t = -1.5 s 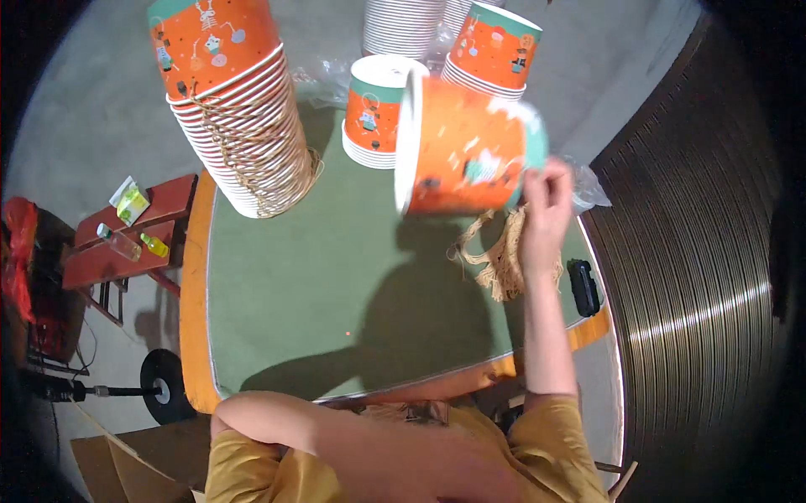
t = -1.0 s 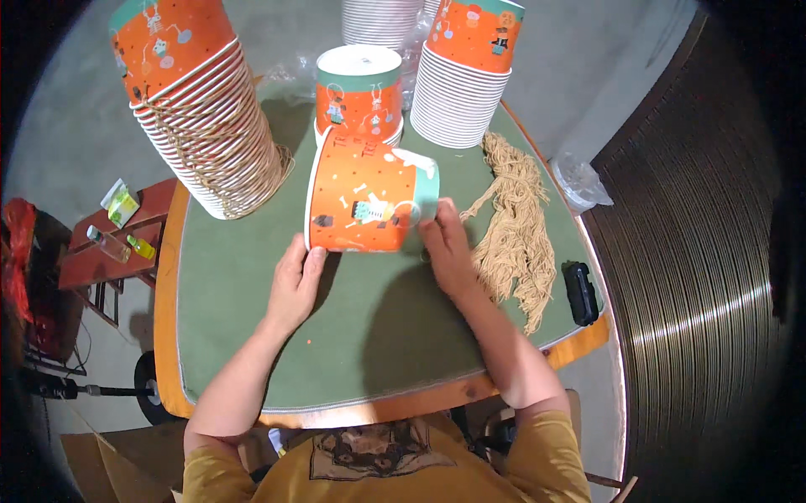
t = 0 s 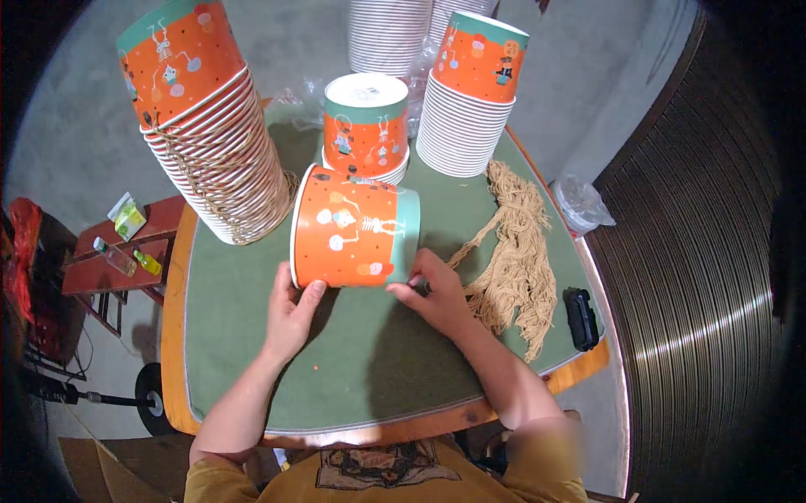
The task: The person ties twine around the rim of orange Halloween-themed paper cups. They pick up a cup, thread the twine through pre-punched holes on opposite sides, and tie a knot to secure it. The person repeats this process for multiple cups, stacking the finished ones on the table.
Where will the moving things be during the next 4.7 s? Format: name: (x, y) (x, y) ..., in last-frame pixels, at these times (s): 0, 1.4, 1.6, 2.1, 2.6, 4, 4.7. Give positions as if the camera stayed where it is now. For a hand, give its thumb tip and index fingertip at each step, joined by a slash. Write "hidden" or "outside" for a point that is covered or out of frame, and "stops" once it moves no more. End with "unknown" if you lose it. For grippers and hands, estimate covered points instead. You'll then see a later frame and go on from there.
orange Halloween paper cup: (354, 229) (353, 225) (358, 226) (357, 223) (350, 223) (336, 228) (347, 231)
left hand: (319, 280)/(314, 264) (315, 276)/(313, 260) (318, 276)/(316, 261) (316, 276)/(315, 260) (308, 273)/(309, 259) (326, 308)/(341, 298) (304, 290)/(326, 273)
right hand: (389, 291)/(410, 279) (391, 288)/(409, 281) (392, 289)/(409, 280) (391, 287)/(407, 278) (387, 291)/(400, 275) (397, 270)/(394, 255) (473, 251)/(468, 240)

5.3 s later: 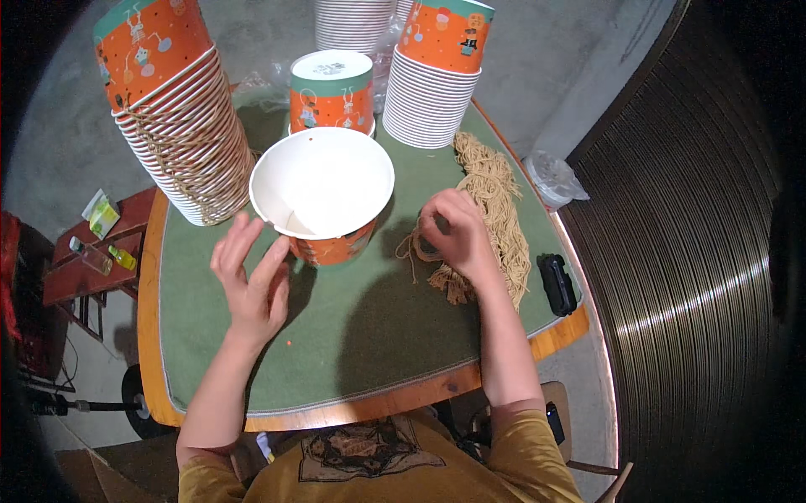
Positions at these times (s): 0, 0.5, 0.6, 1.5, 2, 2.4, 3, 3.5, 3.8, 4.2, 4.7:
orange Halloween paper cup: (324, 199) (324, 199) (324, 199) (324, 199) (324, 199) (316, 193) (307, 182) (305, 183) (305, 185) (296, 199) (297, 215)
strand of tan twine: (413, 245) (373, 256) (371, 257) (369, 260) (366, 257) (376, 236) (360, 206) (365, 217) (367, 224) (370, 232) (379, 246)
left hand: (272, 268)/(283, 241) (336, 304)/(343, 292) (332, 299)/(340, 293) (326, 297)/(320, 291) (320, 292)/(308, 285) (316, 222)/(321, 207) (311, 200)/(313, 190) (312, 199)/(316, 192) (313, 204)/(324, 198) (334, 231)/(333, 237) (347, 244)/(344, 252)
right hand: (424, 223)/(428, 219) (358, 306)/(354, 292) (367, 294)/(365, 280) (343, 295)/(340, 285) (344, 289)/(350, 279) (359, 237)/(365, 230) (348, 204)/(354, 199) (346, 204)/(352, 202) (349, 220)/(353, 212) (350, 245)/(356, 239) (375, 237)/(372, 247)

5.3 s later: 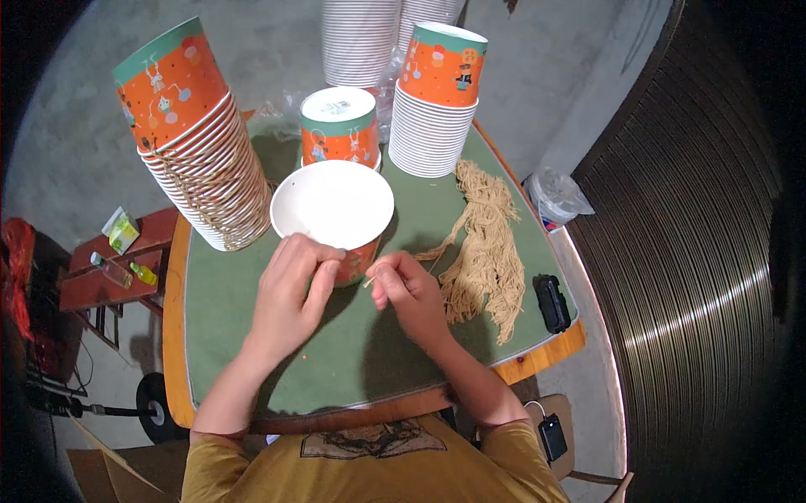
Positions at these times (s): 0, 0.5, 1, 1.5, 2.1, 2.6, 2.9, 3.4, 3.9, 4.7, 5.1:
orange Halloween paper cup: (334, 221) (330, 226) (330, 226) (332, 222) (330, 222) (331, 221) (330, 223) (328, 223) (329, 224) (312, 264) (313, 262)
left hand: (332, 263)/(330, 257) (360, 287)/(359, 305) (357, 292)/(354, 293) (355, 263)/(355, 241) (357, 253)/(365, 234) (358, 245)/(363, 230) (365, 238)/(364, 240) (369, 236)/(360, 241) (368, 240)/(358, 243) (348, 282)/(354, 291) (359, 295)/(360, 289)
right hand: (381, 269)/(371, 278) (373, 289)/(371, 285) (370, 292)/(375, 287) (386, 261)/(392, 260) (376, 252)/(383, 248) (374, 247)/(380, 247) (375, 245)/(380, 245) (377, 245)/(382, 246) (383, 240)/(385, 248) (363, 287)/(369, 306) (366, 286)/(373, 313)

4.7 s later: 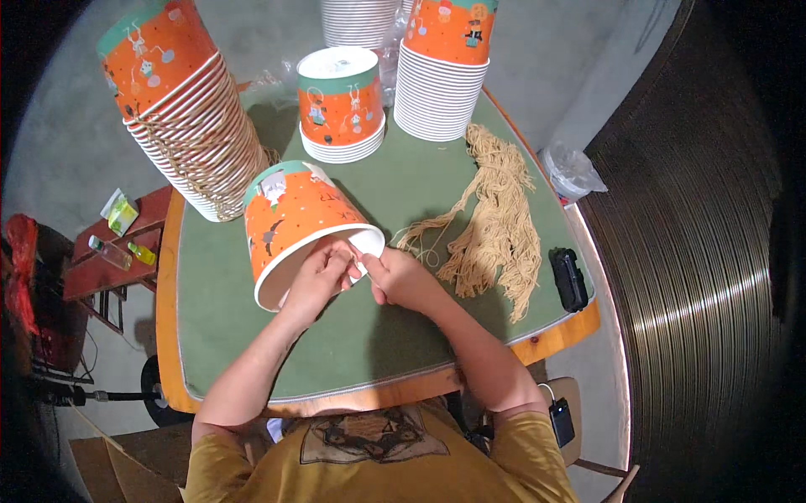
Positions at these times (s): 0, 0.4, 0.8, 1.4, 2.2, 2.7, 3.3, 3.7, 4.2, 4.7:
strand of tan twine: (395, 245) (392, 246) (391, 245) (380, 276) (385, 259) (377, 265) (389, 274) (385, 263) stops
left hand: (348, 251)/(355, 261) (361, 265)/(362, 259) (355, 256)/(356, 261) (355, 266)/(350, 267) (365, 261)/(361, 264) (361, 277)/(357, 274) (380, 273)/(368, 270) (371, 269)/(366, 276) (370, 268)/(366, 277) (367, 264)/(364, 275)
right hand: (365, 256)/(372, 278) (369, 256)/(376, 285) (367, 260)/(375, 287) (379, 287)/(388, 283) (380, 260)/(384, 250) (364, 268)/(362, 268) (372, 251)/(366, 256) (388, 274)/(396, 266) (383, 278)/(389, 271) (372, 283)/(372, 282)

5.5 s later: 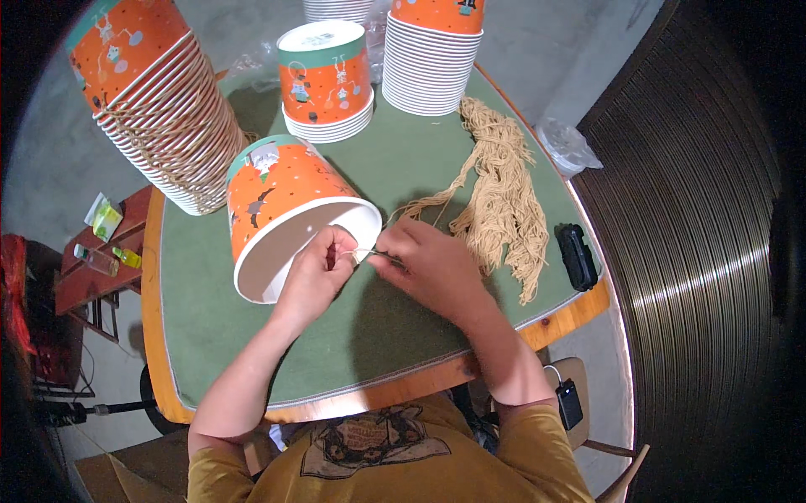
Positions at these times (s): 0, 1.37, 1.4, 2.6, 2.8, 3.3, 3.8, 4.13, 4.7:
right hand: (379, 265)/(387, 246) (361, 262)/(370, 255) (361, 262)/(370, 255) (355, 266)/(365, 254) (356, 265)/(366, 255) (362, 253)/(372, 248) (366, 247)/(374, 249) (369, 250)/(377, 245) (364, 258)/(372, 250)

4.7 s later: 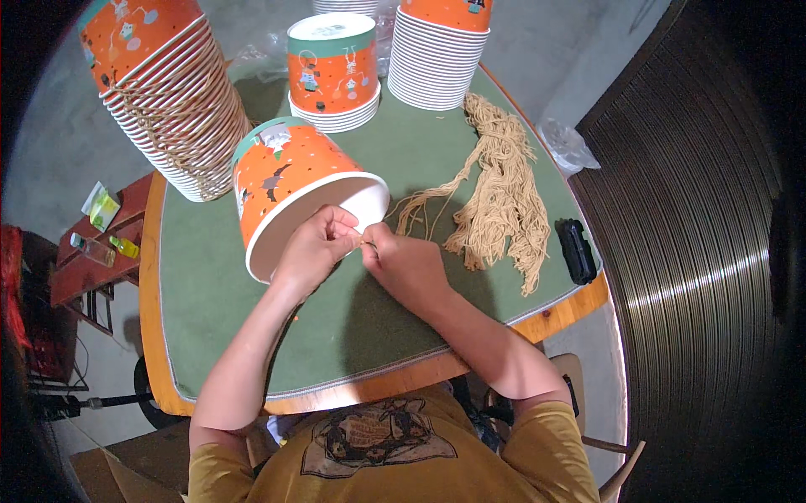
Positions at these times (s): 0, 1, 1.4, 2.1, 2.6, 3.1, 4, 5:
orange Halloween paper cup: (305, 195) (302, 199) (299, 200) (301, 199) (302, 198) (299, 199) (296, 179) (339, 145)
strand of tan twine: (370, 233) (372, 233) (368, 237) (368, 244) (368, 241) (366, 245) (366, 262) (367, 222)
left hand: (358, 239)/(353, 227) (352, 239)/(343, 237) (347, 234)/(338, 236) (347, 243)/(342, 238) (347, 245)/(344, 243) (346, 242)/(340, 244) (320, 266)/(344, 266) (331, 212)/(339, 217)
right hand: (368, 247)/(376, 240) (367, 250)/(375, 246) (368, 254)/(375, 246) (365, 259)/(377, 247) (367, 256)/(375, 249) (366, 265)/(376, 259) (347, 231)/(355, 258) (331, 254)/(339, 255)

